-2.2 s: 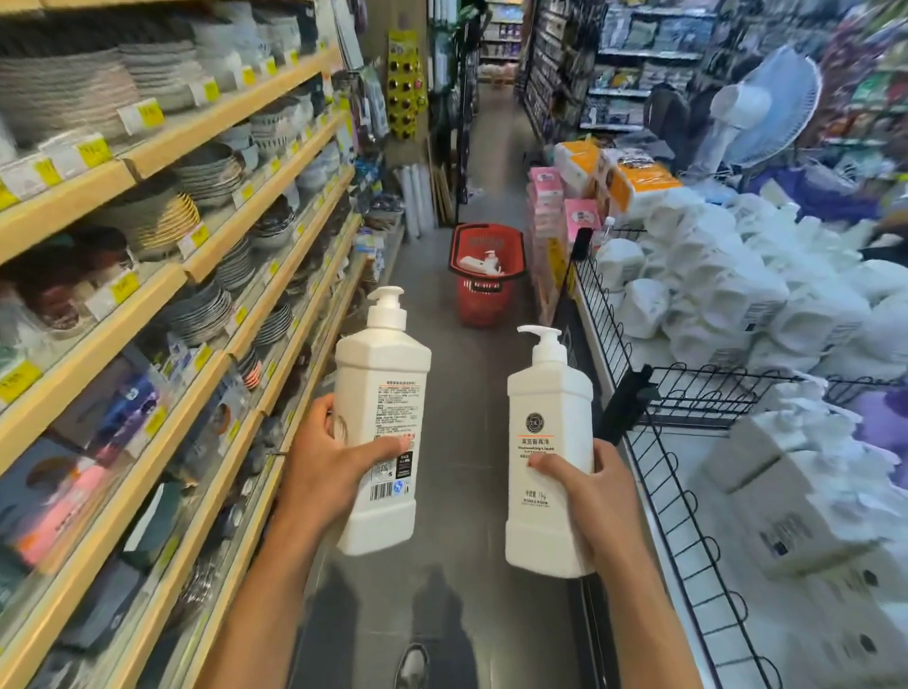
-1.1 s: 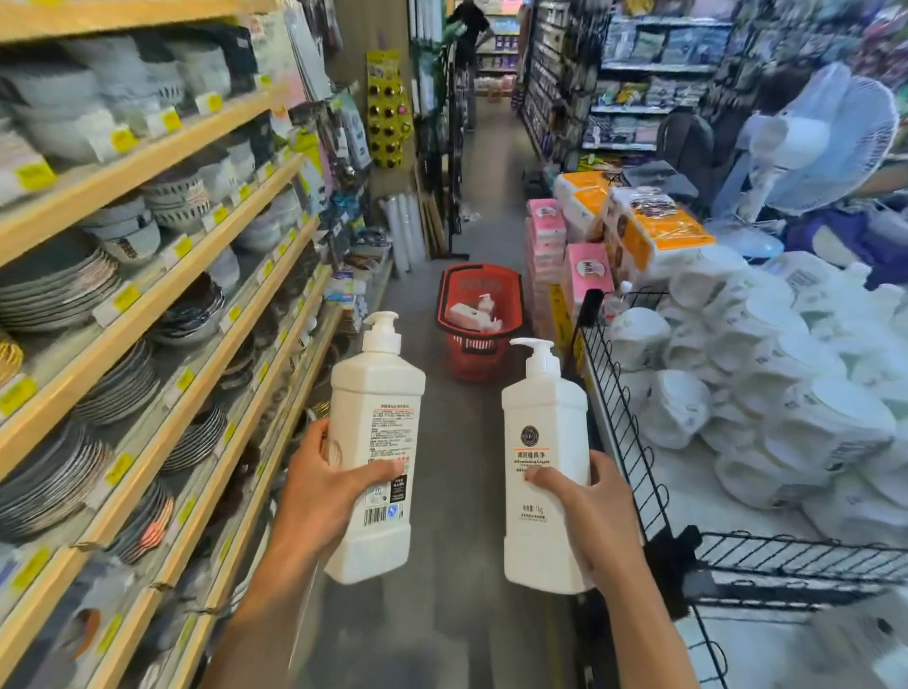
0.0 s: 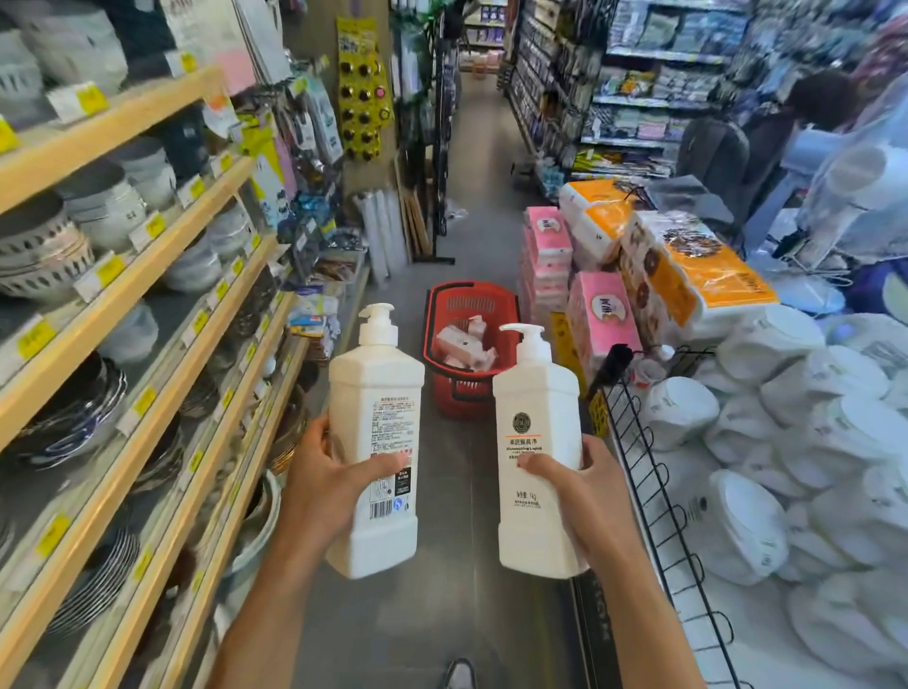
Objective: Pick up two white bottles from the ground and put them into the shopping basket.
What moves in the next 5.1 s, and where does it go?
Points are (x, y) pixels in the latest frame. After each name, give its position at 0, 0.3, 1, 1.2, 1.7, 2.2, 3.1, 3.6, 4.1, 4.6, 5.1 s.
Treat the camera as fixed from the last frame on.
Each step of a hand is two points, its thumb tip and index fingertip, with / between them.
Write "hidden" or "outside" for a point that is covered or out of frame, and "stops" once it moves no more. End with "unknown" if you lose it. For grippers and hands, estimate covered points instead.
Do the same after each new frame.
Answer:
white pump bottle: (375, 455) (382, 411) (358, 305) (354, 290) (364, 239) (356, 214) (420, 169) (440, 171) (469, 185) (471, 252) (475, 315)
white pump bottle: (539, 465) (532, 405) (473, 308) (471, 291) (465, 232) (449, 222) (494, 196) (499, 198) (486, 220) (472, 305) (463, 354)
left hand: (412, 464)/(361, 422) (414, 408)/(370, 377) (372, 293)/(347, 281) (369, 279)/(342, 261) (382, 222)/(360, 207) (373, 196)/(355, 185) (427, 161)/(422, 150) (446, 162)/(443, 156) (469, 181)/(472, 174) (469, 247)/(477, 237) (472, 309)/(484, 306)
right hand: (523, 464)/(554, 442) (515, 402)/(544, 385) (458, 306)/(488, 294) (454, 288)/(484, 277) (454, 224)/(478, 225) (437, 215)/(461, 212) (484, 188)/(506, 194) (490, 187)/(513, 196) (482, 212)/(500, 221) (467, 297)/(474, 309) (462, 344)/(463, 362)

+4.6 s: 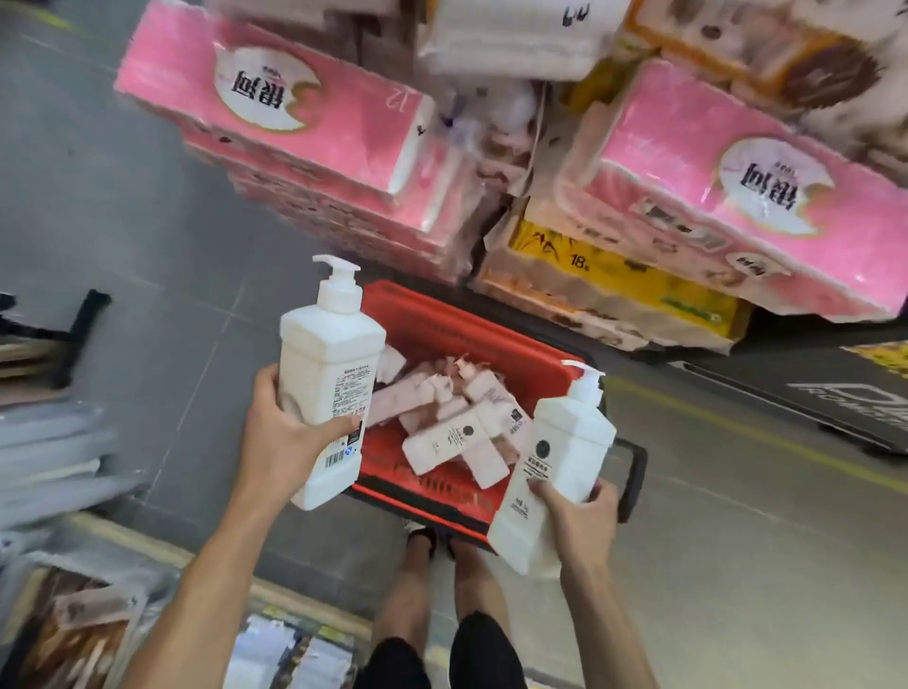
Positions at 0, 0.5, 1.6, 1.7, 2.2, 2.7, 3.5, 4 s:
white pump bottle: (328, 398) (415, 386) (451, 477) (451, 477) (451, 477) hidden hidden hidden
white pump bottle: (552, 479) (515, 455) (516, 460) (516, 460) (516, 460) hidden hidden hidden
left hand: (356, 429)/(302, 374) (428, 405)/(413, 365) (541, 412)/(567, 353) (587, 434)/(637, 364) outside unknown
right hand: (533, 489)/(576, 483) (499, 452)/(534, 461) (628, 473)/(657, 437) (692, 518)/(723, 468) outside unknown

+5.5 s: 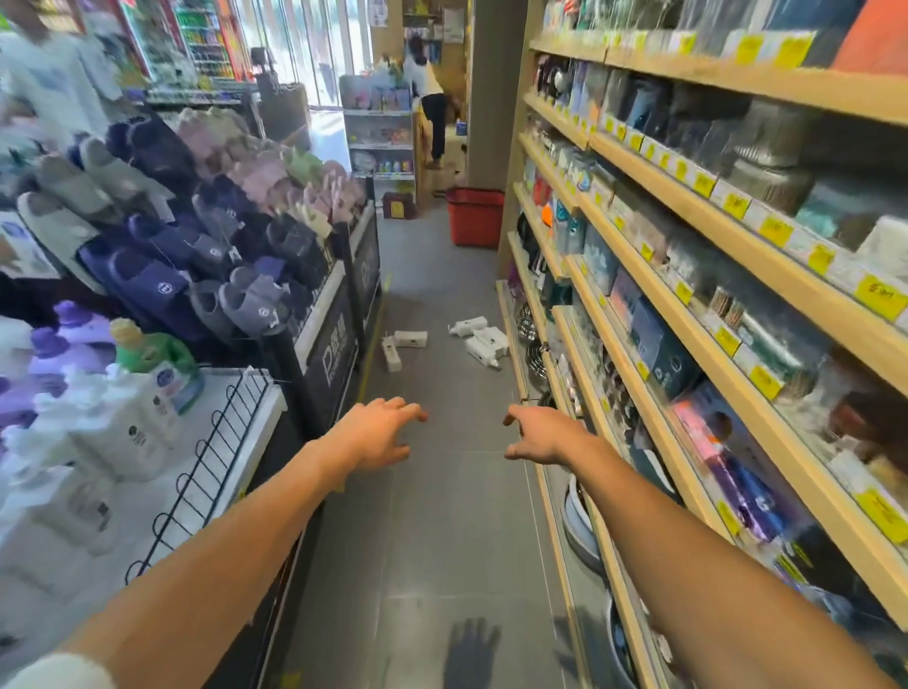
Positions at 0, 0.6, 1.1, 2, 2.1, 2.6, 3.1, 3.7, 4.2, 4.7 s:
left hand: (412, 446)/(424, 411) (399, 356)/(406, 333) (382, 293)/(390, 274) (401, 253)/(405, 239) (397, 250)/(402, 236) (394, 234)/(398, 222) (398, 223)/(400, 213) (401, 204)/(403, 196) (399, 194)/(401, 188) (402, 212)/(403, 209)
right hand: (504, 451)/(507, 420) (487, 363)/(489, 343) (462, 304)/(467, 291) (471, 265)/(473, 261) (466, 262)/(467, 257) (459, 237)/(460, 233) (463, 226)/(460, 225) (450, 207)/(448, 205) (437, 199)/(436, 198) (433, 214)/(432, 215)

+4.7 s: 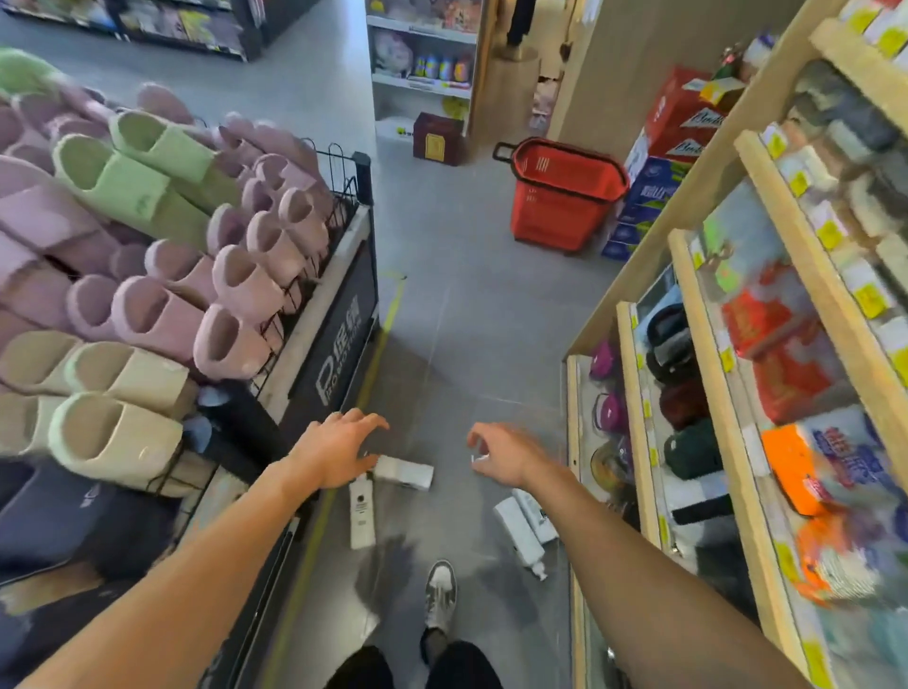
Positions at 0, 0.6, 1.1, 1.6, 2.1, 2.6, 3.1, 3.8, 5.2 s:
white pump bottle: (362, 511) (362, 511) (362, 511) (364, 513) (366, 485) (272, 447) outside outside hidden
white pump bottle: (403, 472) (403, 472) (403, 472) (399, 471) (419, 468) (384, 404) (194, 470) outside hidden
left hand: (380, 455)/(388, 419) (361, 505)/(359, 491) (373, 521)/(351, 511) (374, 505)/(352, 502) (376, 475)/(350, 469) (288, 438)/(225, 423) (101, 660)/outside unknown
right hand: (475, 463)/(471, 445) (427, 510)/(428, 498) (400, 500)/(405, 478) (393, 480)/(404, 465) (402, 472)/(427, 457) (359, 416)/(393, 381) (169, 505)/(183, 434) outside unknown

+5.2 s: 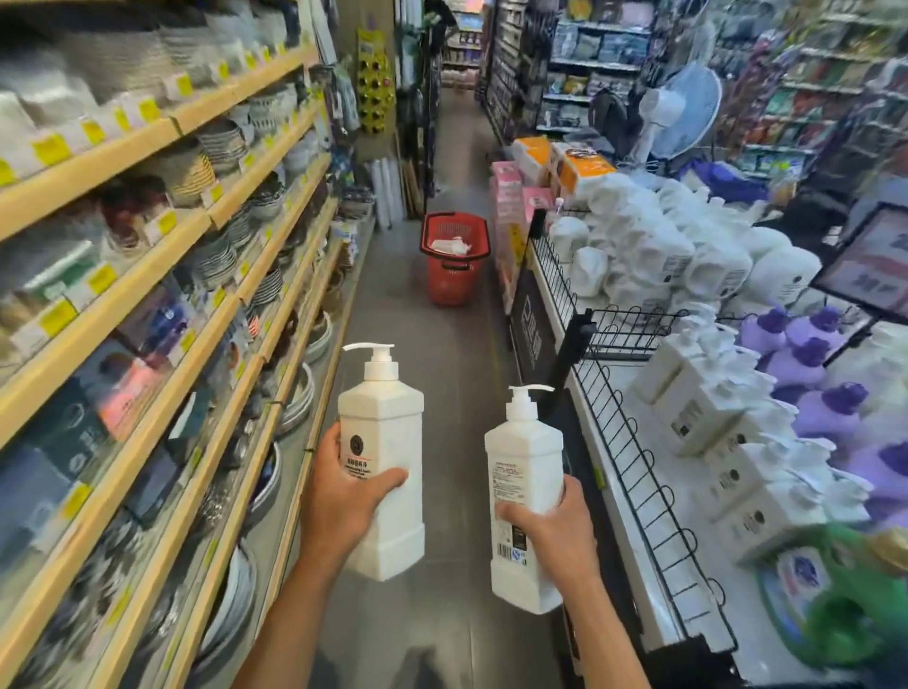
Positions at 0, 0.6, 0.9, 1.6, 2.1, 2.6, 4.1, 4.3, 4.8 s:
white pump bottle: (380, 476) (372, 384) (383, 349) (387, 293) (394, 252) (397, 223) (395, 149) (395, 149) (393, 131)
white pump bottle: (525, 511) (482, 401) (478, 364) (466, 296) (464, 264) (465, 231) (447, 166) (446, 165) (441, 148)
left hand: (401, 475)/(355, 431) (392, 383)/(352, 352) (398, 348)/(364, 318) (400, 293)/(373, 271) (404, 252)/(385, 230) (407, 222)/(387, 207) (403, 147)/(387, 140) (403, 149)/(388, 137) (400, 131)/(388, 123)
right hand: (500, 514)/(541, 485) (461, 398)/(496, 384) (461, 362)/(490, 350) (450, 293)/(475, 285) (449, 260)/(474, 256) (453, 228)/(473, 225) (437, 166)/(452, 160) (436, 164)/(452, 159) (432, 145)/(449, 142)

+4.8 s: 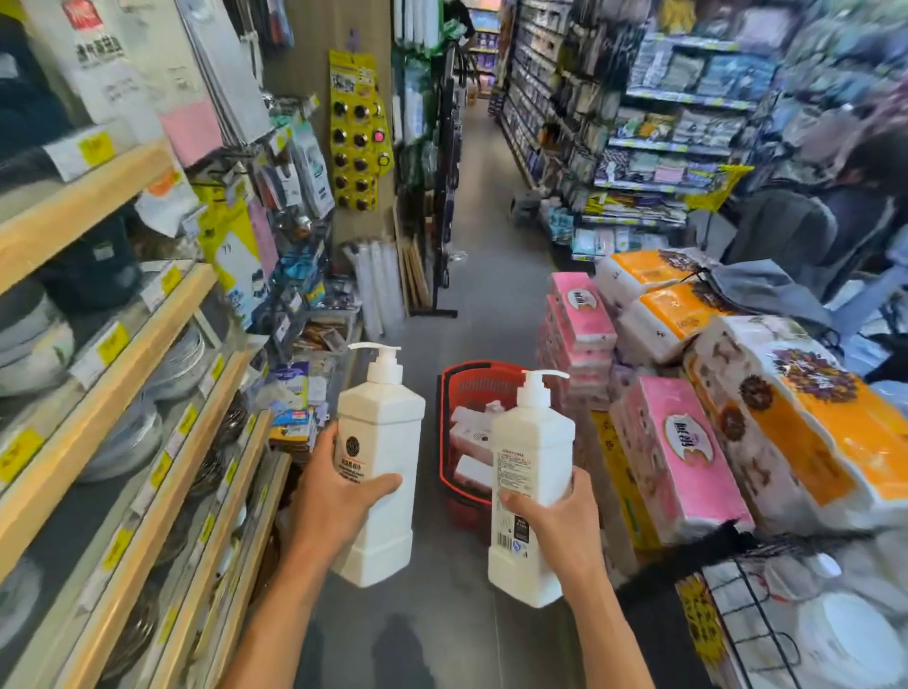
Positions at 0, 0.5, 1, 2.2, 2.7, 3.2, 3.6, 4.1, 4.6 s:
white pump bottle: (376, 479) (413, 379) (422, 314) (456, 240) (489, 281) (499, 352) (492, 381) (488, 389) (502, 371)
white pump bottle: (531, 501) (527, 403) (521, 332) (505, 275) (525, 317) (498, 401) (496, 427) (494, 425) (497, 384)
left hand: (401, 484)/(362, 433) (432, 378)/(400, 346) (437, 313)/(412, 286) (462, 248)/(461, 225) (491, 288)/(497, 271) (498, 355)/(511, 346) (492, 386)/(504, 373) (486, 392)/(498, 380) (509, 372)/(522, 369)
right hand: (502, 497)/(551, 467) (503, 396)/(545, 381) (504, 325)/(538, 316) (494, 267)/(524, 280) (515, 314)/(538, 334) (494, 397)/(500, 421) (494, 422)/(496, 444) (491, 419)/(496, 441) (504, 395)/(516, 411)

